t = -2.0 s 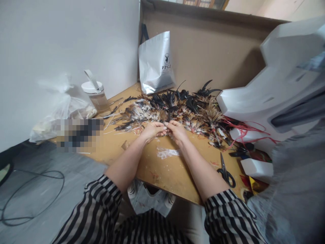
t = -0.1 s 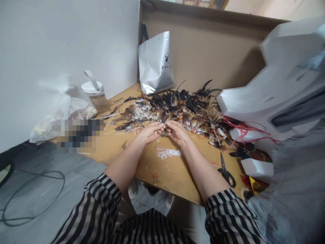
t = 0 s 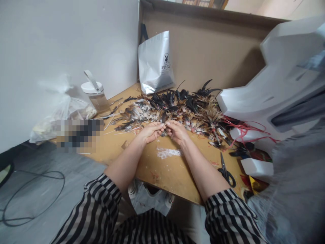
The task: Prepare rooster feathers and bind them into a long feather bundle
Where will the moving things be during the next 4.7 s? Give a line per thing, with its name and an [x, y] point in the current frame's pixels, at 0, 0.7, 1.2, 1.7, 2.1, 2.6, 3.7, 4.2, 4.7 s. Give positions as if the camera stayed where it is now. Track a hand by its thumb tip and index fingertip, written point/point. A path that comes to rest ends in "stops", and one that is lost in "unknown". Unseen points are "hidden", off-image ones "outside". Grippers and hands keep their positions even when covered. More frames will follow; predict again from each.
bundle of brown and black rooster feathers: [164, 119] [166, 119] [163, 115] [156, 113] [157, 113] [161, 115] [164, 119] stops
left hand: [164, 126]/[163, 126] [167, 128]/[166, 129] [164, 123]/[162, 124] [157, 118]/[156, 119] [157, 119]/[156, 119] [161, 122]/[160, 122] [167, 128]/[164, 127] stops
right hand: [167, 123]/[168, 125] [165, 124]/[167, 126] [167, 123]/[168, 124] [165, 133]/[165, 134] [168, 130]/[168, 129] [170, 129]/[171, 128] [172, 124]/[174, 124] [169, 123]/[171, 124] [167, 124]/[168, 125]

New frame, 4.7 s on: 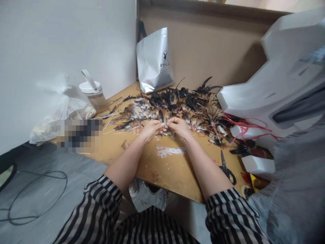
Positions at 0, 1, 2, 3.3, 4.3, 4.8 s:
left hand: [166, 125]/[165, 126] [165, 125]/[165, 126] [167, 127]/[166, 129] [166, 125]/[164, 126] [161, 120]/[159, 122] [163, 124]/[163, 124]

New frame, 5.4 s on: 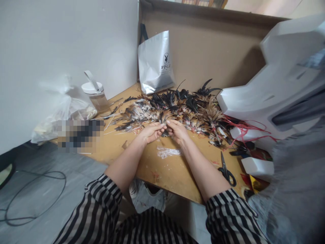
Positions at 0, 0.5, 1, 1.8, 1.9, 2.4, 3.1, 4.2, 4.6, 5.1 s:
bundle of brown and black rooster feathers: [164, 118] [163, 116] [164, 118] [158, 113] [158, 113] [158, 113] [159, 114] [164, 118] stops
left hand: [164, 126]/[164, 126] [166, 124]/[163, 125] [165, 125]/[165, 126] [160, 119]/[159, 121] [160, 119]/[159, 121] [160, 119]/[158, 120] [160, 120]/[159, 121] [164, 126]/[164, 125] [165, 126]/[166, 126] [168, 127]/[166, 128]
right hand: [167, 121]/[167, 123] [165, 122]/[168, 125] [165, 122]/[167, 124] [166, 134]/[168, 136] [167, 136]/[168, 137] [170, 131]/[170, 132] [172, 135]/[172, 136] [168, 122]/[169, 124] stops

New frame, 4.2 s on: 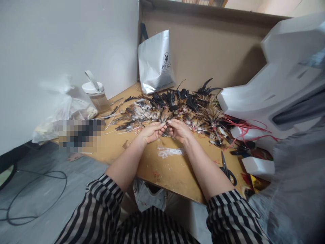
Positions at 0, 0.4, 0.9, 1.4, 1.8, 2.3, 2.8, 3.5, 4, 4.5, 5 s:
left hand: [164, 126]/[165, 125] [166, 126]/[166, 126] [168, 127]/[167, 128] [162, 121]/[161, 122] [161, 120]/[159, 121] [164, 124]/[164, 124] [166, 126]/[167, 126] stops
right hand: [168, 122]/[170, 124] [167, 121]/[170, 125] [166, 122]/[169, 126] [167, 130]/[167, 131] [168, 134]/[169, 135] [171, 122]/[173, 122] [167, 122]/[168, 123] [166, 124]/[167, 125] [166, 124]/[170, 127] stops

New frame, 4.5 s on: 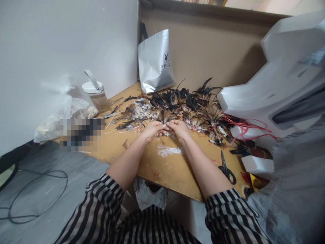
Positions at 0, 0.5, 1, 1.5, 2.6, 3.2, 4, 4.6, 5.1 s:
bundle of brown and black rooster feathers: [165, 118] [164, 118] [164, 118] [164, 118] [159, 113] [163, 118] [161, 114] [164, 116] [165, 118]
single brown rooster feather: hidden hidden hidden hidden [163, 133] [167, 129] [166, 118] [169, 117] hidden
left hand: [167, 126]/[167, 128] [167, 125]/[166, 128] [165, 125]/[167, 126] [168, 127]/[167, 129] [161, 119]/[160, 121] [166, 126]/[165, 127] [160, 121]/[161, 119] [165, 124]/[166, 124] [167, 126]/[167, 127]
right hand: [166, 123]/[169, 126] [165, 123]/[169, 127] [168, 123]/[171, 126] [165, 123]/[169, 125] [164, 141]/[164, 142] [170, 135]/[171, 137] [166, 122]/[166, 122] [169, 120]/[169, 121] [169, 120]/[169, 122]

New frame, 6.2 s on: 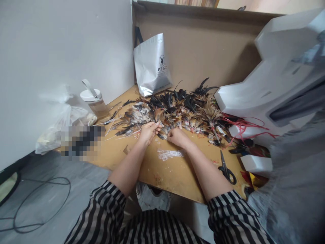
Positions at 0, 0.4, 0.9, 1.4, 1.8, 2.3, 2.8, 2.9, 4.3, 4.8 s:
bundle of brown and black rooster feathers: [158, 117] [159, 117] [160, 118] [161, 118] [163, 118] [166, 122] [169, 123] stops
single tan rooster feather: [167, 134] [168, 132] [176, 127] [174, 124] [176, 123] hidden hidden hidden hidden hidden
left hand: [160, 123]/[159, 125] [160, 123]/[160, 124] [162, 123]/[161, 125] [163, 124]/[162, 126] [164, 125]/[164, 126] [168, 128]/[166, 130] stops
right hand: [169, 138]/[169, 139] [170, 139]/[170, 139] [173, 133]/[175, 134] [173, 129]/[174, 130] [176, 127]/[177, 129] [169, 130]/[170, 131] [169, 130]/[169, 132] [170, 130]/[170, 132] [169, 131]/[170, 133] [173, 129]/[173, 132]

